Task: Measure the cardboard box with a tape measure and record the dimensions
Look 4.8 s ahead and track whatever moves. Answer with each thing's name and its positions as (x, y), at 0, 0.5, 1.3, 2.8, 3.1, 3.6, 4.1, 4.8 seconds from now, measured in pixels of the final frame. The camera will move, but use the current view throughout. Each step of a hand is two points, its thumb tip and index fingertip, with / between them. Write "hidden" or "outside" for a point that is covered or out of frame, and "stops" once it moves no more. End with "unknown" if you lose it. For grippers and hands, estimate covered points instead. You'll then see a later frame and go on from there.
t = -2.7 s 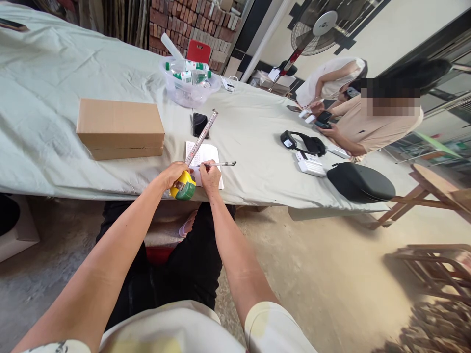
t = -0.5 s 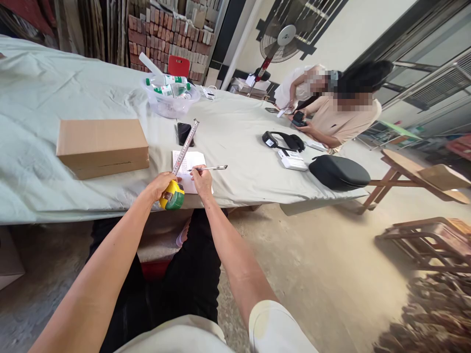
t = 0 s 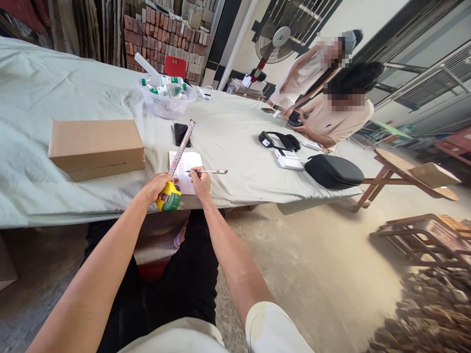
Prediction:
brown cardboard box: (97, 149) (97, 149) (97, 149) (97, 149) (97, 149) (97, 149) (97, 149) (119, 154)
yellow and green tape measure: (169, 197) (169, 197) (169, 197) (157, 215) (101, 239) (63, 202) (86, 214) (143, 256)
black and silver pen: (207, 172) (208, 172) (203, 172) (209, 179) (218, 181) (151, 165) (181, 168) (159, 169)
left hand: (174, 182)/(176, 181) (175, 182)/(176, 180) (174, 183)/(176, 181) (159, 192)/(159, 197) (104, 214)/(104, 214) (59, 181)/(50, 166) (77, 186)/(70, 183) (142, 220)/(144, 218)
right hand: (192, 171)/(191, 171) (193, 172)/(192, 172) (189, 173)/(188, 174) (198, 171)/(197, 169) (205, 169)/(204, 166) (143, 157)/(145, 147) (170, 156)/(172, 152) (151, 157)/(158, 148)

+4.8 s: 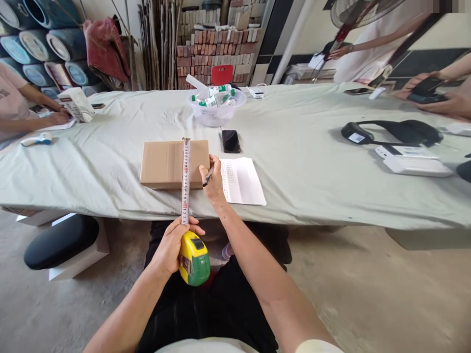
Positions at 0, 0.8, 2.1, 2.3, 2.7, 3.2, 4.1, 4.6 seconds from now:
yellow and green tape measure: (194, 259) (194, 252) (198, 254) (198, 255) (176, 249) (108, 226) (108, 197) (116, 191)
black and silver pen: (208, 176) (207, 176) (207, 179) (206, 179) (212, 167) (230, 172) (214, 178) (214, 178)
left hand: (193, 224)/(194, 223) (193, 221)/(194, 218) (195, 224)/(194, 221) (195, 223)/(195, 220) (180, 219)/(182, 218) (131, 214)/(138, 215) (127, 184)/(141, 173) (131, 180)/(142, 174)
right hand: (201, 166)/(208, 156) (200, 166)/(207, 157) (200, 168)/(207, 159) (200, 168)/(207, 159) (203, 159)/(206, 158) (221, 162)/(219, 162) (199, 180)/(201, 168) (199, 182)/(203, 171)

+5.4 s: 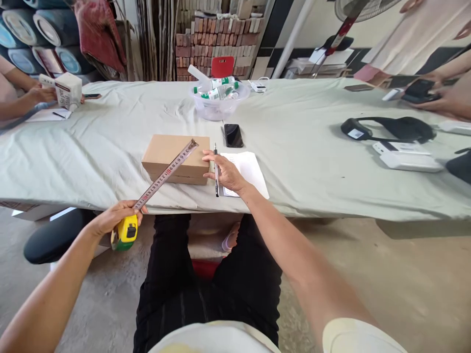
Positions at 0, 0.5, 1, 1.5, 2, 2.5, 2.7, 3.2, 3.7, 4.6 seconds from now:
brown cardboard box: (176, 159) (176, 153) (178, 146) (179, 140) (179, 140) (177, 148) (174, 157) stops
yellow and green tape measure: (126, 231) (159, 245) (179, 234) (188, 223) (189, 223) (187, 222) (188, 224) (221, 207) (222, 204) (223, 205)
black and silver pen: (216, 172) (218, 153) (219, 145) (221, 136) (221, 137) (220, 146) (230, 164) (262, 177) (259, 180) (259, 180)
left hand: (141, 213)/(146, 214) (166, 217)/(169, 216) (183, 208)/(185, 206) (189, 200)/(190, 198) (187, 202)/(189, 198) (187, 199)/(187, 197) (189, 199)/(189, 199) (226, 189)/(227, 189) stops
right hand: (203, 175)/(201, 160) (202, 154)/(202, 142) unknown

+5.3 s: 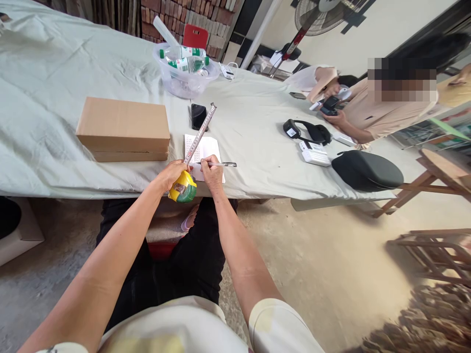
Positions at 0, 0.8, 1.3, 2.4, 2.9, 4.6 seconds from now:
yellow and green tape measure: (183, 187) (183, 187) (183, 187) (182, 187) (183, 187) (179, 197)
black and silver pen: (218, 164) (218, 165) (219, 164) (219, 165) (221, 164) (322, 192)
left hand: (190, 170)/(189, 170) (189, 171)/(189, 170) (189, 171)/(189, 170) (188, 171)/(190, 170) (188, 171)/(190, 170) (180, 175)/(181, 177)
right hand: (202, 160)/(204, 165) (204, 159)/(205, 165) (205, 160)/(206, 166) (207, 160)/(208, 165) (208, 160)/(209, 165) (320, 145)/(266, 171)

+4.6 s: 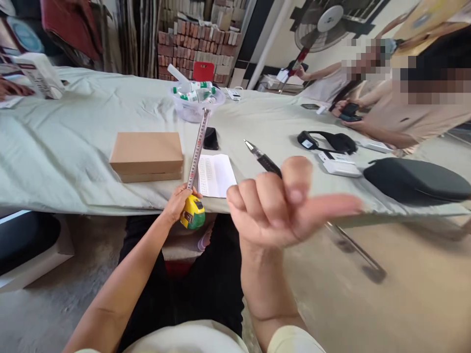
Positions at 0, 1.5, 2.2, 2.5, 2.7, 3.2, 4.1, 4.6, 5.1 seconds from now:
yellow and green tape measure: (193, 213) (175, 240) (177, 246) (175, 246) (175, 244) (173, 244) (151, 245) (123, 235) (97, 222)
black and silver pen: (309, 206) (178, 174) (180, 183) (180, 182) (180, 182) (180, 181) (229, 218) (252, 264) (285, 326)
left hand: (194, 192)/(194, 194) (173, 210)/(170, 211) (172, 215)/(171, 216) (171, 217)/(170, 218) (170, 217)/(170, 217) (169, 216)/(168, 218) (151, 217)/(152, 219) (141, 214)/(140, 217) (117, 202)/(118, 201)
right hand: (296, 168)/(264, 188) (177, 160)/(181, 149) (177, 166)/(182, 154) (177, 166)/(182, 153) (177, 166)/(182, 154) (177, 165)/(181, 153) (211, 206)/(180, 205) unknown

